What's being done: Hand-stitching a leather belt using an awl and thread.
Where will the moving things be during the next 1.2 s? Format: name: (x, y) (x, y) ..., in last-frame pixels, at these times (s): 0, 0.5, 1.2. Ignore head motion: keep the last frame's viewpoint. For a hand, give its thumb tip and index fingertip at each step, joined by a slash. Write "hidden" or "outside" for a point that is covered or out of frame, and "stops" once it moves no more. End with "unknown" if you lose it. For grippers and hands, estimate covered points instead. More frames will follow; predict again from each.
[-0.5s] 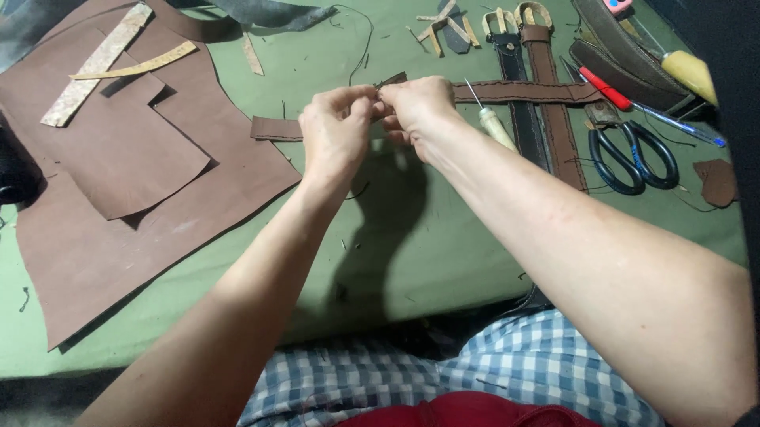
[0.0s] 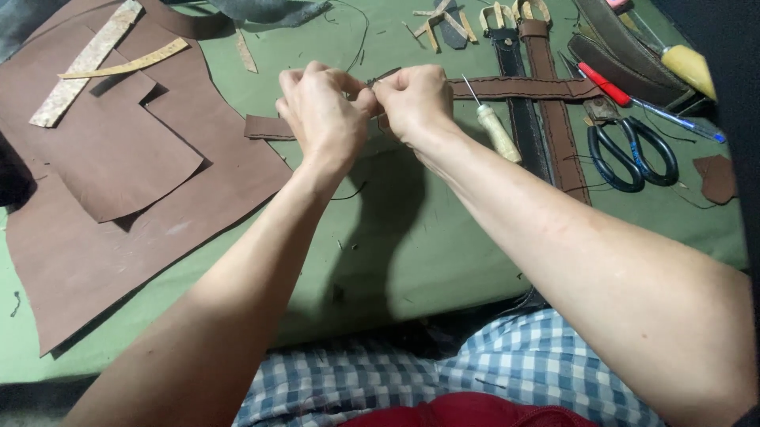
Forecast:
left hand: (365, 97)/(363, 100) (350, 96)/(356, 105) (355, 118)/(364, 94)

